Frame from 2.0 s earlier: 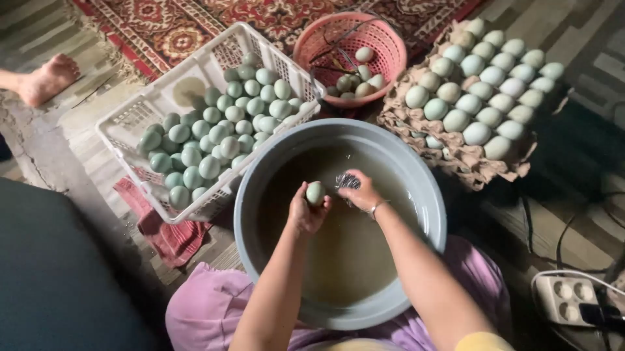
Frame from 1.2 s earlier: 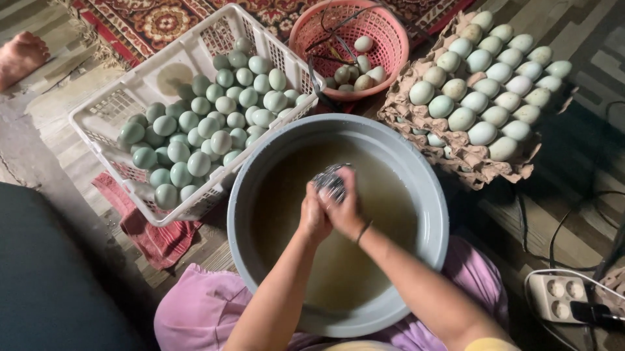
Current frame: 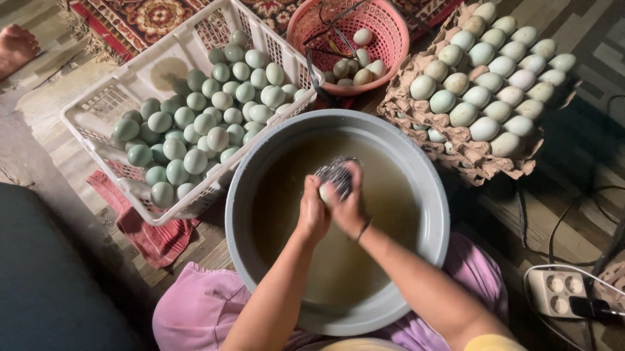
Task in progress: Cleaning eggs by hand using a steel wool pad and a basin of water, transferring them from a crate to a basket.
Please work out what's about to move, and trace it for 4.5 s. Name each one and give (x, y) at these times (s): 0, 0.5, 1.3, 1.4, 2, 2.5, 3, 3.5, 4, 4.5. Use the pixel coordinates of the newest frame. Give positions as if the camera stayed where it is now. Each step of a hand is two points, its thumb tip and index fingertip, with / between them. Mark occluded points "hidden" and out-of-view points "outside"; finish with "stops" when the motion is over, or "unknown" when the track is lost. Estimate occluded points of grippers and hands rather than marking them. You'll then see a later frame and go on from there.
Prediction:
right hand: (328, 182)/(348, 163) (329, 175)/(347, 157) (333, 169)/(349, 157) (330, 179)/(348, 164) (331, 180)/(349, 164) (328, 173)/(345, 158) (328, 180)/(350, 149) (321, 190)/(341, 169) (328, 173)/(344, 159) (320, 183)/(341, 164)

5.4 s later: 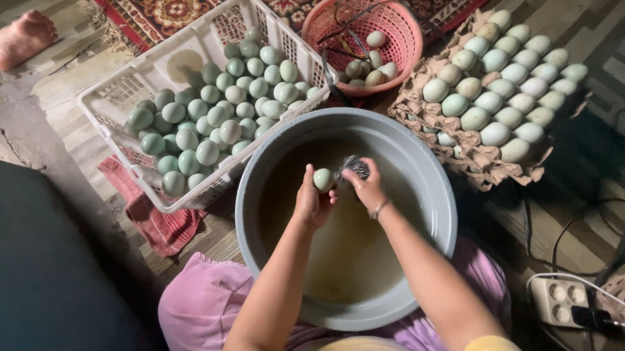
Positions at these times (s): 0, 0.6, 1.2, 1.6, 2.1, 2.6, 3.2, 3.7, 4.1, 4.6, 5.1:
steel wool pad: (353, 169) (341, 178) (346, 176) (340, 181) (353, 173) (340, 180) (341, 181) (353, 166) (340, 179) (351, 165) (355, 169)
pale green egg: (323, 179) (327, 184) (332, 190) (332, 189) (332, 188) hidden hidden (342, 196) (341, 197) (340, 197) (329, 187)
left hand: (310, 165)/(320, 175) (319, 182)/(332, 180) (319, 180)/(332, 183) (323, 181)/(334, 174) (321, 171)/(333, 179) (326, 173)/(344, 176) (322, 174)/(341, 183) (330, 178)/(342, 184) (325, 177)/(337, 171) (334, 180)/(342, 186) (318, 173)/(336, 184)
right hand: (342, 173)/(355, 162) (332, 183)/(353, 166) (337, 184)/(357, 167) (329, 188)/(350, 167) (340, 188)/(359, 161) (327, 186)/(351, 167) (332, 186)/(351, 169) (345, 170)/(360, 158) (330, 188)/(350, 169) (344, 170)/(362, 156) (346, 171)/(362, 159)

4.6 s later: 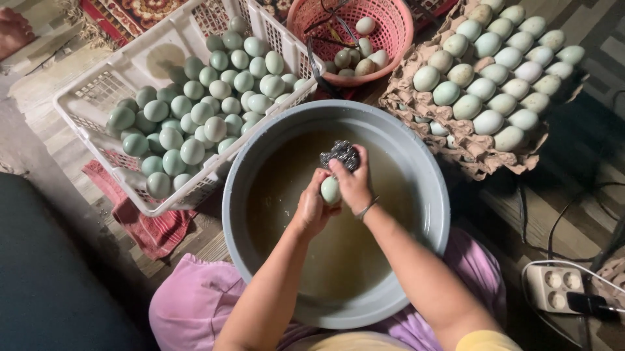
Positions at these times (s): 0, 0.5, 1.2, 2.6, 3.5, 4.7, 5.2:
steel wool pad: (341, 156) (345, 159) (334, 165) (340, 160) (331, 161) stops
pale green egg: (330, 190) (318, 179) (322, 185) (329, 185) (323, 184) (325, 188) (326, 189)
left hand: (323, 172)/(331, 179) (307, 166)/(326, 176) (318, 169)/(327, 175) (318, 170)/(325, 175) (315, 172)/(323, 171) stops
right hand: (333, 161)/(351, 146) (337, 161)/(353, 149) (327, 168)/(347, 153) (333, 162)/(344, 155) (327, 166)/(342, 151) (324, 170)/(339, 153) (322, 173)/(340, 153)

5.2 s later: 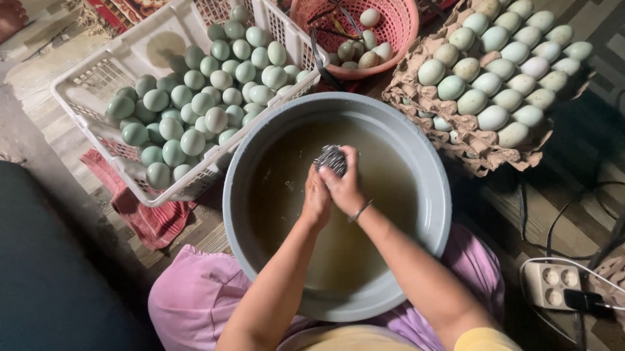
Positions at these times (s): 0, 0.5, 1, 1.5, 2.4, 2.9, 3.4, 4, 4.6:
steel wool pad: (332, 160) (339, 151) (344, 152) (343, 186) (340, 251) (344, 262) (343, 262) (343, 222) (345, 180)
pale green egg: (327, 184) (329, 185) (332, 184) hidden hidden hidden hidden (148, 115) (148, 115)
left hand: (313, 167)/(333, 163) (323, 172)/(332, 175) (327, 170)/(335, 175) (322, 193)/(310, 195) (312, 205)/(314, 189) (190, 105)/(209, 121) (166, 112)/(141, 100) (275, 137)/(263, 121) (328, 169)/(329, 179)
right hand: (323, 167)/(342, 148) (328, 156)/(347, 144) (332, 155)/(346, 148) (326, 203)/(330, 181) (335, 265)/(353, 258) (354, 276)/(336, 244) (353, 273)/(333, 244) (343, 241)/(344, 204) (335, 190)/(354, 171)

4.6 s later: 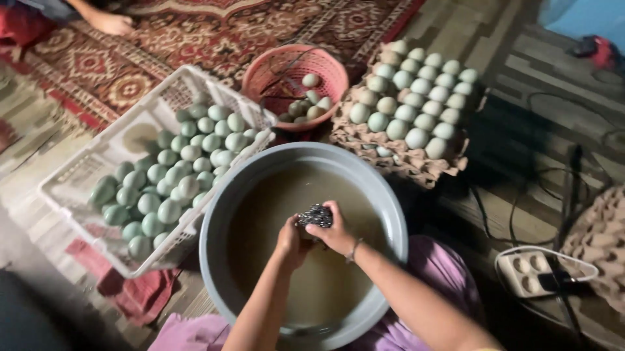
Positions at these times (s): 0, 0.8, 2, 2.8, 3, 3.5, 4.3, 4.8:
steel wool pad: (314, 217) (313, 199) (309, 188) (322, 197) (309, 205) (307, 189) (319, 195) (309, 200)
pale green egg: hidden (286, 211) (304, 216) (295, 209) (293, 208) (302, 214) (298, 211) (303, 213)
left hand: (296, 210)/(302, 219) (274, 203)/(284, 203) (293, 206)/(307, 209) (287, 198)/(301, 200) (281, 200)/(294, 199) (292, 201)/(303, 207) (283, 197)/(305, 202) (285, 202)/(300, 201)
right hand: (307, 228)/(322, 207) (307, 200)/(317, 186) (301, 195)/(317, 178) (309, 208)/(320, 195) (298, 211)/(315, 194) (302, 193)/(314, 180) (307, 210)/(324, 187) (295, 206)/(318, 189)

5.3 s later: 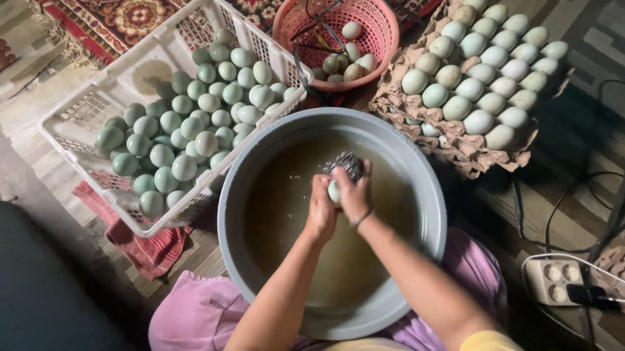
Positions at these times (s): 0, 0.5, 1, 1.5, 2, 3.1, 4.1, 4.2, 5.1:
steel wool pad: (347, 166) (343, 164) (346, 175) (341, 166) (336, 170) (341, 172) (333, 175) (334, 174) (348, 165)
pale green egg: (334, 191) (338, 199) (322, 184) (332, 193) (330, 196) (317, 184) hidden hidden (340, 187)
left hand: (322, 181)/(334, 184) (329, 182)/(340, 191) (310, 170)/(331, 175) (319, 176)/(331, 182) (322, 178)/(334, 187) (306, 175)/(319, 177) (333, 169)/(340, 167) (330, 172)/(345, 175) (334, 178)/(335, 180)
right hand: (331, 169)/(353, 160) (332, 170)/(350, 160) (331, 183)/(350, 162) (327, 169)/(343, 160) (326, 176)/(344, 160) (331, 180)/(353, 162) (323, 190)/(344, 160) (324, 182)/(344, 159) (344, 172)/(358, 154)

